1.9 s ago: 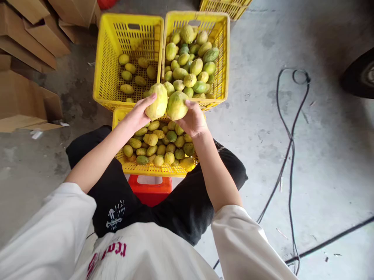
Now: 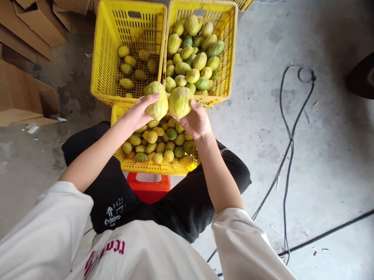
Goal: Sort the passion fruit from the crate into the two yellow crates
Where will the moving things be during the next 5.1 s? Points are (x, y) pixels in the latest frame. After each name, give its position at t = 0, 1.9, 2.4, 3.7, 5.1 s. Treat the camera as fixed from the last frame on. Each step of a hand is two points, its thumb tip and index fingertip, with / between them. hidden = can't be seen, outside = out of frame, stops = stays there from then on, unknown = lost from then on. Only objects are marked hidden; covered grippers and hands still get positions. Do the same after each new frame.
large yellow passion fruit: (156, 100) hidden (164, 101) (155, 105) (157, 102)
yellow-green passion fruit: (181, 103) (179, 106) stops
right hand: (189, 91)/(174, 88) (183, 99)/(174, 94) (171, 104)/(177, 100) (181, 100)/(182, 94) (185, 94)/(177, 96)

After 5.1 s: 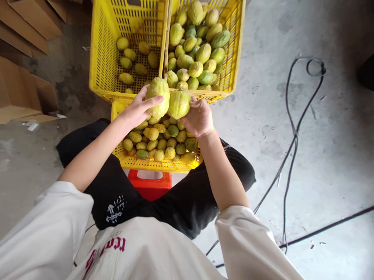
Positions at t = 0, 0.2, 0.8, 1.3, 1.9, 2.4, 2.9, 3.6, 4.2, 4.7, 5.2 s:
large yellow passion fruit: (158, 97) (154, 94) (158, 96) (156, 98) (154, 91) (156, 98) (155, 98) (158, 102) (156, 105) stops
left hand: (168, 90)/(159, 79) (166, 89)/(161, 76) (160, 90)/(160, 85) (163, 94)/(163, 88) (155, 81)/(159, 85) (157, 89)/(164, 87) (160, 88)/(155, 88) (161, 94)/(161, 95) (165, 95)/(163, 93) (169, 95)/(164, 95) (157, 96)/(167, 94)
right hand: (187, 89)/(178, 90) (181, 95)/(174, 91) (178, 94)/(178, 86) (187, 95)/(178, 93) (184, 92)/(173, 93) (177, 94)/(174, 96) (181, 100)/(177, 96) (187, 94)/(177, 89) (175, 103)/(175, 95) (185, 97)/(175, 95) (176, 100)/(178, 99)

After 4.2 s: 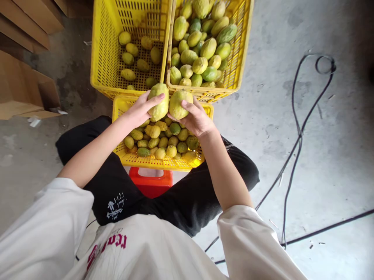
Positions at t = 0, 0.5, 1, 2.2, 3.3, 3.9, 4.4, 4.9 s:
left hand: (168, 92)/(166, 90) (171, 92)/(167, 92) (160, 93)/(169, 90) (159, 95)/(170, 90) (157, 99)/(163, 90) (164, 91)/(162, 89) (158, 96)/(161, 91) (169, 102)/(163, 89)
right hand: (179, 100)/(178, 92) (189, 93)/(178, 92) (179, 97)/(181, 95) (187, 91)/(184, 92) (185, 97)/(182, 93) (175, 99)/(176, 92) (182, 99)/(179, 91) (175, 95)/(177, 96)

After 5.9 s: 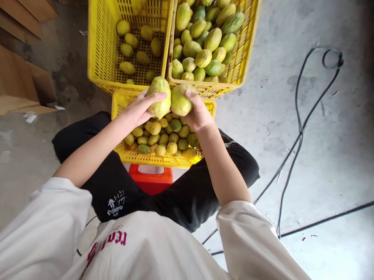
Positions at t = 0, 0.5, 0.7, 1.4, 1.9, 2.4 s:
large yellow passion fruit: (159, 97) (158, 92) (158, 86) (162, 93) (159, 90) (164, 97)
yellow-green passion fruit: (181, 100) (184, 95) (189, 88) (185, 98) (182, 99) (186, 100)
left hand: (167, 94)/(168, 88) (152, 82)/(162, 82) (152, 75)/(164, 73) (163, 85)/(163, 82) (165, 89)/(169, 77) (160, 91)/(169, 89)
right hand: (182, 85)/(179, 87) (196, 78)/(182, 86) (198, 77)/(189, 82) (184, 86)/(186, 87) (185, 94)/(182, 89) (186, 85)/(188, 88)

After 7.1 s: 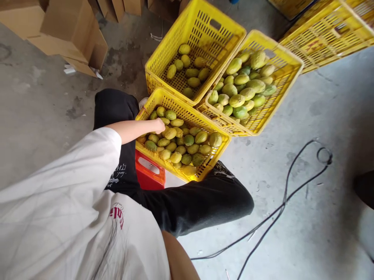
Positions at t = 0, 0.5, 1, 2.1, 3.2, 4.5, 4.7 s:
green and yellow ridged passion fruit: hidden hidden hidden (153, 140) (176, 116) (192, 111) (197, 114)

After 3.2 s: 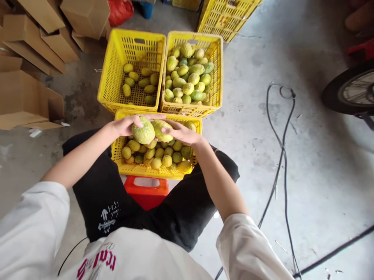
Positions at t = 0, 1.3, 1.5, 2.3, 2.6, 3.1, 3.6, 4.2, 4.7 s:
green and yellow ridged passion fruit: (143, 130) (152, 120) (158, 120) (158, 118) (159, 116) (157, 121) (156, 115) (157, 116) (156, 118)
left hand: (145, 123)/(157, 120) (157, 99)/(164, 109) (157, 108)/(166, 110) (160, 112)/(165, 111) (165, 108)/(165, 110) (165, 116)/(165, 114) (163, 106)/(166, 109) (154, 107)/(161, 107) (159, 103)/(160, 105)

